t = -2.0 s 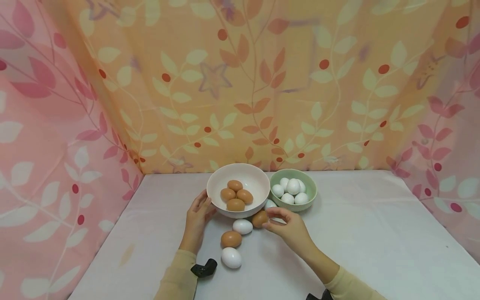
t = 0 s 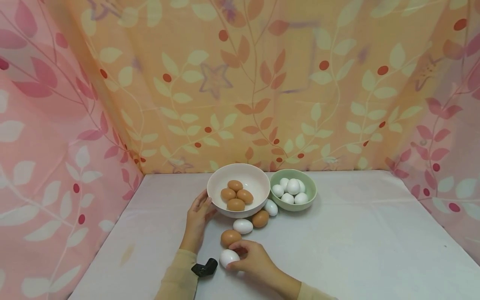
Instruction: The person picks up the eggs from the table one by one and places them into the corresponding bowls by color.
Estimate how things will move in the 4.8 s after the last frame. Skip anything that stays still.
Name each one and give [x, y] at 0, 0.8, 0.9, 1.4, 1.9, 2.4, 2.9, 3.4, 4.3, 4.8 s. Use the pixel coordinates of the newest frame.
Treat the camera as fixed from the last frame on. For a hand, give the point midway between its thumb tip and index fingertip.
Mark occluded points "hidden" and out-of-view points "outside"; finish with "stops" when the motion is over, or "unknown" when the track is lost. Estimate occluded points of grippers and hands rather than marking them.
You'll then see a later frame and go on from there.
white egg: [229, 260] [233, 262] [234, 261] [244, 252] [253, 241] [262, 228] [269, 221] [277, 214] [288, 198] [292, 195]
right hand: [226, 262] [231, 263] [232, 262] [241, 254] [251, 242] [261, 229] [269, 221] [276, 212] [289, 196] [293, 192]

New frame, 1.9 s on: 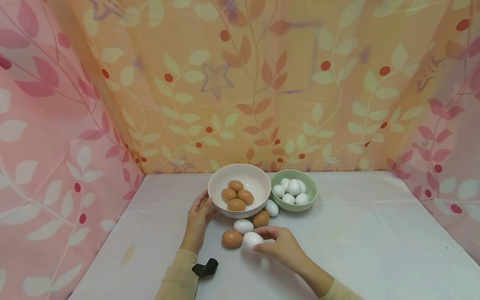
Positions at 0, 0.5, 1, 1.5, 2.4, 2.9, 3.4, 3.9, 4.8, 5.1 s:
white egg: [253, 242] [263, 229] [270, 222] [278, 214] [289, 198] [293, 196] [292, 193] [289, 193] [285, 193] [284, 193]
right hand: [252, 242] [261, 229] [269, 221] [277, 213] [290, 196] [294, 193] [293, 189] [289, 190] [285, 191] [284, 192]

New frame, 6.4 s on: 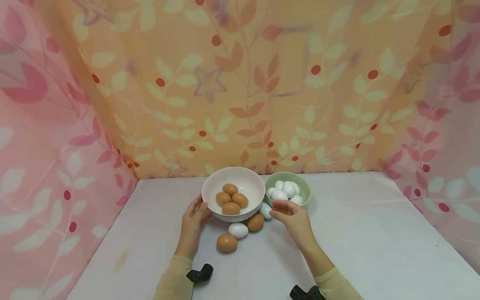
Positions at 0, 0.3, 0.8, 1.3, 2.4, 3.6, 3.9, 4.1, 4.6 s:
brown egg: [227, 243] [227, 243] [227, 243] [227, 243] [226, 243] [221, 247] [226, 236] [227, 231] [228, 209]
right hand: [271, 208] [260, 218] [248, 235] [236, 236] [225, 241] [219, 248] [224, 237] [225, 231] [227, 207]

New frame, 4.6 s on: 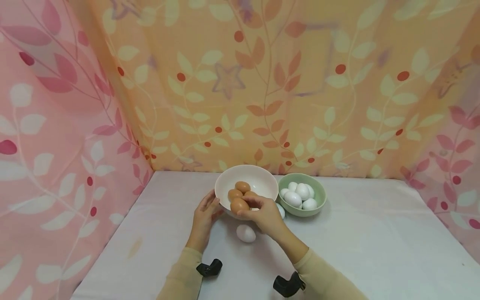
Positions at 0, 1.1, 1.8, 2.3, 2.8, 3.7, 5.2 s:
brown egg: [239, 207] [231, 192] [227, 197] [229, 197] [230, 200] [236, 202] [236, 202]
right hand: [239, 206] [229, 191] [225, 195] [227, 195] [227, 197] [241, 195] [250, 232]

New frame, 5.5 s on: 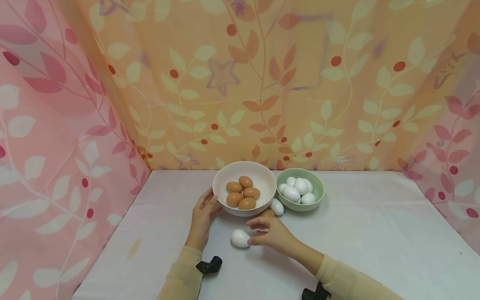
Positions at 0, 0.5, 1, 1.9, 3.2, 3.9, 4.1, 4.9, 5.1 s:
white egg: [241, 238] [241, 238] [240, 239] [246, 229] [289, 176] [291, 174] [290, 176] [287, 177] [286, 178]
right hand: [246, 234] [241, 238] [237, 239] [243, 230] [288, 175] [290, 172] [289, 174] [285, 176] [284, 177]

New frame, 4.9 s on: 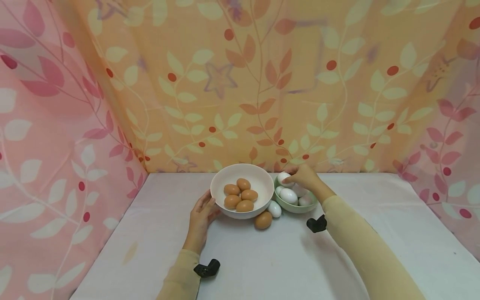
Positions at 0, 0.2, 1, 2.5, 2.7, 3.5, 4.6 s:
right hand: [282, 178] [282, 179] [281, 190] [266, 219] [266, 219] [264, 223] [260, 219]

